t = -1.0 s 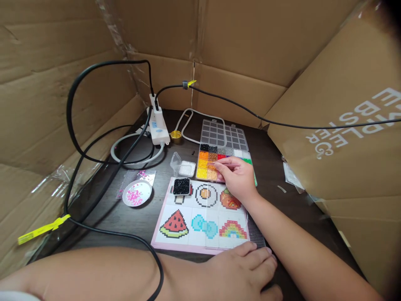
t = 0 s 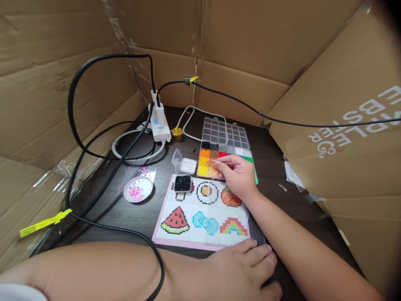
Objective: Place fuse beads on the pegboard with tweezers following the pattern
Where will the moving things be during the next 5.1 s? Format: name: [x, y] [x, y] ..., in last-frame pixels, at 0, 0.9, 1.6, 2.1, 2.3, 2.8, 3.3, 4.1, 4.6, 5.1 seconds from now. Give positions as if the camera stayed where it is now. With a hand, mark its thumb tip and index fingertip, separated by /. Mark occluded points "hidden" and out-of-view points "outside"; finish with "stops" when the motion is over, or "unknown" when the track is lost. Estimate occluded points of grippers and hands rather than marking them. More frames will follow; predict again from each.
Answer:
pink tweezers: [223, 162] [224, 163] [249, 169] [279, 216] [277, 234] [270, 237] [270, 238] [271, 238] [270, 238] [272, 206]
right hand: [214, 162]/[215, 163] [215, 162]/[217, 164] [239, 166]/[240, 167] [268, 214]/[268, 213] [265, 233]/[264, 233] [260, 237]/[258, 238] [260, 236]/[258, 239] [260, 237]/[259, 240] [261, 238]/[261, 241] [264, 202]/[262, 203]

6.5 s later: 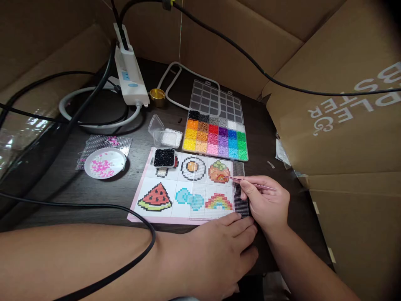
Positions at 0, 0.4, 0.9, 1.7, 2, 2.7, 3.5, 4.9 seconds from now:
pink tweezers: [251, 183] [250, 183] [251, 183] [256, 182] [258, 177] [264, 174] [253, 131] [209, 139]
left hand: [246, 288]/[256, 248] [245, 288]/[256, 247] [246, 290]/[255, 248] [248, 290]/[256, 248] [248, 291]/[257, 248] [248, 291]/[257, 248] [244, 290]/[256, 248] [245, 263]/[253, 252]
right hand: [241, 180]/[239, 178] [240, 181]/[239, 179] [241, 181]/[239, 179] [249, 180]/[248, 180] [256, 174]/[255, 176] [271, 169]/[262, 168] [244, 129]/[241, 125] [201, 137]/[199, 135]

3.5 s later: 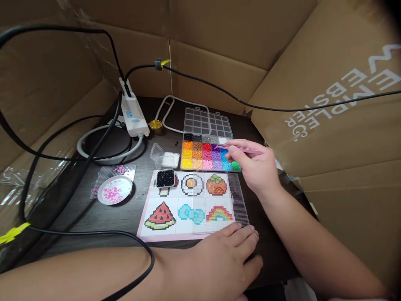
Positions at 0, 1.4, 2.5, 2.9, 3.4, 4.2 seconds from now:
pink tweezers: [237, 148] [204, 157] [258, 179] [250, 197] stops
left hand: outside/[261, 257] [253, 274]/[260, 262] outside/[259, 256] stops
right hand: [229, 147]/[227, 144] [197, 156]/[194, 155] [248, 176]/[245, 173] [241, 195]/[237, 191] [240, 197]/[236, 195] [239, 197]/[235, 196]

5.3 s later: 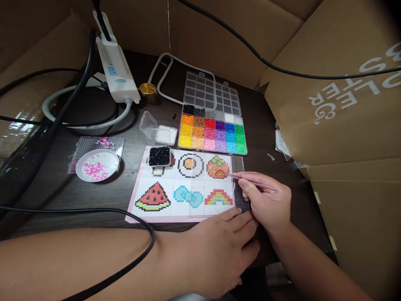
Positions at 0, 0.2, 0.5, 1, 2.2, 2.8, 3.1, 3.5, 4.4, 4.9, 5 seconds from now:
pink tweezers: [250, 181] [250, 181] [251, 181] [249, 181] [248, 181] [248, 180] [248, 180] [251, 178] [227, 124] [274, 123] [276, 136]
left hand: [247, 281]/[257, 241] [247, 280]/[258, 241] [248, 280]/[258, 240] [248, 282]/[257, 241] [247, 280]/[256, 240] [249, 280]/[258, 240] [248, 281]/[257, 241] [247, 283]/[257, 241] [248, 257]/[253, 243] stops
right hand: [241, 179]/[237, 175] [240, 179]/[237, 175] [242, 179]/[238, 176] [238, 179]/[234, 177] [237, 179]/[233, 177] [237, 177]/[234, 175] [237, 178]/[233, 174] [241, 175]/[237, 172] [218, 122]/[213, 120] [270, 120]/[265, 119] [270, 133]/[266, 132]

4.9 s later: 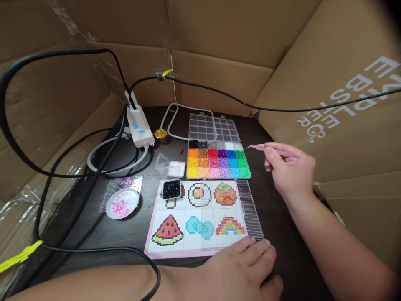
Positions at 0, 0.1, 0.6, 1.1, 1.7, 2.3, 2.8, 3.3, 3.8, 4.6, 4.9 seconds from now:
pink tweezers: [271, 150] [275, 160] [269, 174] [267, 174] [265, 174] [267, 175] [267, 175] [268, 175] [259, 191] [255, 193] [255, 193]
left hand: outside/[280, 278] outside/[279, 277] [273, 294]/[282, 273] [274, 292]/[281, 273] [274, 294]/[281, 273] [275, 294]/[280, 274] outside/[280, 276] [275, 297]/[279, 275] outside/[281, 278] outside/[280, 277] outside/[280, 276]
right hand: [265, 148]/[262, 146] [269, 158]/[266, 157] [265, 173]/[261, 171] [264, 173]/[260, 171] [262, 174]/[256, 171] [264, 173]/[259, 171] [263, 173]/[259, 171] [265, 173]/[261, 171] [254, 192]/[248, 192] [248, 194]/[241, 195] [248, 194]/[241, 194]

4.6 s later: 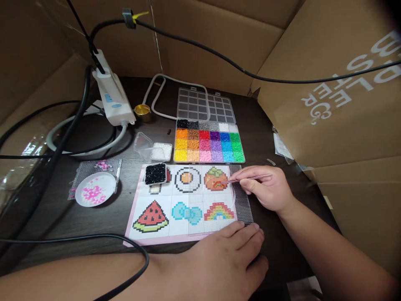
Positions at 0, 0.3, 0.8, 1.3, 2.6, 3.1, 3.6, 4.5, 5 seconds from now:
pink tweezers: [246, 179] [246, 179] [246, 179] [245, 178] [247, 178] [260, 160] [254, 155] [254, 156] [251, 154]
left hand: [256, 300]/[264, 258] [257, 300]/[264, 257] outside/[263, 257] outside/[265, 258] outside/[265, 258] outside/[265, 258] outside/[268, 261] stops
right hand: [238, 180]/[231, 180] [238, 180]/[232, 180] [238, 180]/[231, 180] [238, 180]/[232, 180] [240, 180]/[235, 180] [271, 154]/[262, 156] [265, 151]/[256, 149] [265, 152]/[258, 151] [262, 149]/[254, 149]

